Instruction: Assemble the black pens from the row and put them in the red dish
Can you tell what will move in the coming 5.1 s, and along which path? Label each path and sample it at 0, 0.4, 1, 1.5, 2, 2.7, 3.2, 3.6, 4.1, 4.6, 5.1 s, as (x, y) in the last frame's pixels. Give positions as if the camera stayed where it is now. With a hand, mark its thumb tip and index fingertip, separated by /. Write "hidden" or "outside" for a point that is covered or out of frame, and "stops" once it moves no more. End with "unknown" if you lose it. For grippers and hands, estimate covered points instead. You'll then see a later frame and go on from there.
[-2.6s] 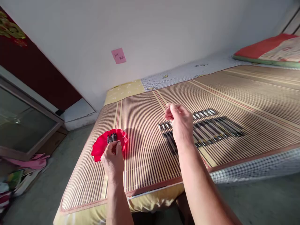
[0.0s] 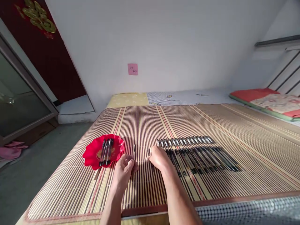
clear pen barrel with black grip: (135, 157) (127, 156) (134, 156) (135, 156) (138, 158) (138, 158) (141, 159) (138, 159) (139, 159) (142, 160) (142, 160)
thin black pen refill: (149, 156) (148, 156) (144, 151) (144, 151) (153, 139) (151, 140) (144, 145) hidden hidden hidden hidden
left hand: (136, 158)/(133, 161) (138, 155)/(136, 159) (143, 159)/(142, 161) (140, 156)/(143, 157) (138, 155)/(141, 153) (140, 156)/(142, 154) (142, 156)/(145, 155) (139, 155)/(144, 156) (141, 155)/(145, 157) (143, 156)/(147, 157) (144, 156)/(148, 158)
right hand: (152, 158)/(150, 158) (145, 152)/(146, 154) (146, 137)/(144, 140) (145, 139)/(144, 142) (164, 129)/(164, 130) (163, 129)/(160, 130) (147, 137)/(144, 137) (139, 148)/(137, 148) (142, 141)/(138, 143) (144, 140)/(141, 143) (145, 140)/(142, 144)

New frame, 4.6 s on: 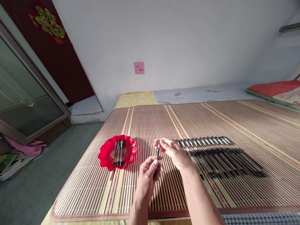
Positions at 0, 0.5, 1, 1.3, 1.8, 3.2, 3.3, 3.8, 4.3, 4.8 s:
clear pen barrel with black grip: (157, 162) (157, 162) (157, 163) (157, 163) (158, 164) (150, 157) (151, 158) stops
clear and black pen cap: hidden hidden hidden hidden hidden (167, 147) (165, 149) (167, 136) (160, 142) (156, 149)
left hand: (158, 159)/(162, 159) (159, 158)/(162, 160) (159, 159)/(163, 161) (160, 159)/(161, 160) (160, 159)/(163, 160) (152, 154)/(151, 160) (153, 155)/(152, 160) (156, 157)/(153, 159) stops
right hand: (159, 142)/(155, 145) (160, 142)/(156, 146) (159, 144)/(155, 147) (159, 143)/(157, 147) (158, 143)/(157, 149) (166, 148)/(167, 151) (164, 147)/(166, 152) (167, 135)/(167, 130) (161, 140)/(159, 138) (156, 144)/(155, 144)

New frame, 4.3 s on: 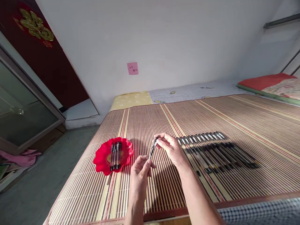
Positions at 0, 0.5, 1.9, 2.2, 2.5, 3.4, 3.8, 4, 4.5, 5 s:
clear pen barrel with black grip: (150, 159) (149, 160) (113, 155) stops
clear and black pen cap: (155, 142) (152, 150) (114, 146) (114, 145) (115, 144) (113, 147) stops
left hand: (152, 158)/(150, 160) (151, 158)/(149, 161) (114, 159)/(114, 160) (113, 158)/(114, 159) (109, 158)/(112, 157) (110, 156)/(110, 158) (111, 156)/(111, 158) (112, 156)/(111, 158) (115, 158)/(114, 159) (115, 158)/(114, 158)
right hand: (156, 140)/(154, 138) (151, 145)/(151, 144) (154, 141)/(154, 142) (154, 141)/(154, 143) (154, 141)/(154, 143) (154, 142)/(153, 143) (154, 143)/(153, 144) stops

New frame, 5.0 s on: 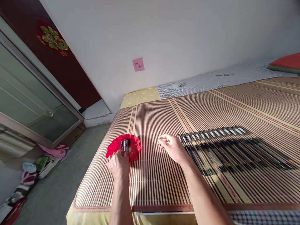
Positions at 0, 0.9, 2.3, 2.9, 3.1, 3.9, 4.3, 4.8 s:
clear pen barrel with black grip: hidden hidden hidden (169, 158) (165, 158) (158, 159) (154, 156) (154, 155)
thin black pen refill: hidden hidden hidden (176, 166) (176, 166) (176, 166) (176, 166) (169, 163)
left hand: (124, 153)/(124, 153) (124, 153)/(124, 152) (156, 155)/(156, 164) (171, 164)/(165, 167) (172, 167)/(169, 165) (159, 167)/(157, 159) (152, 163)/(152, 158) (156, 154)/(156, 157)
right hand: (159, 140)/(158, 142) (157, 141)/(157, 142) (182, 142)/(176, 144) (177, 151)/(173, 153) (170, 153)/(168, 156) (163, 155)/(159, 155) (161, 151)/(159, 152) (156, 143)/(151, 145)

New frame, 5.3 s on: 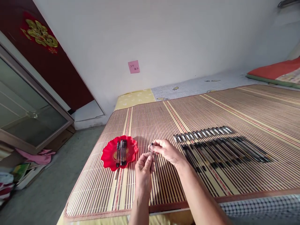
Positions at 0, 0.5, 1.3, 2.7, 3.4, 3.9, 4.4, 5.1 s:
clear pen barrel with black grip: (151, 155) (144, 151) (147, 153) (151, 155) (154, 156) stops
thin black pen refill: (160, 158) (154, 156) (153, 148) (157, 153) (166, 134) (166, 134) (166, 135) (159, 140)
left hand: (153, 153)/(152, 154) (146, 152)/(144, 151) (154, 154)/(152, 155) (155, 154)/(156, 157) (156, 153)/(159, 156) (155, 153)/(159, 153) (156, 154)/(158, 156) (156, 154)/(160, 154)
right hand: (148, 146)/(150, 149) (153, 153)/(155, 152) (151, 138)/(153, 138) (156, 138)/(154, 140) (175, 122)/(173, 123) (174, 122)/(171, 123) (175, 122)/(171, 123) (158, 135)/(154, 136)

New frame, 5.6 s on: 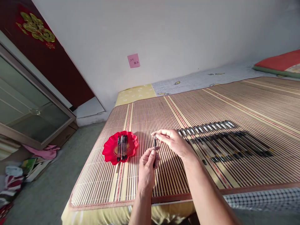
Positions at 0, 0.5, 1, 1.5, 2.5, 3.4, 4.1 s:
clear and black pen cap: hidden hidden hidden hidden hidden (177, 133) (168, 137)
left hand: (155, 149)/(159, 148) (155, 150)/(159, 149) (156, 150)/(160, 149) (156, 150)/(160, 149) (159, 151)/(162, 153) (156, 150)/(151, 154) (150, 148)/(152, 152)
right hand: (155, 135)/(150, 135) (154, 134)/(153, 138) (156, 133)/(152, 136) (155, 136)/(152, 139) (154, 138)/(154, 141) (157, 133)/(154, 137) (171, 134)/(168, 133)

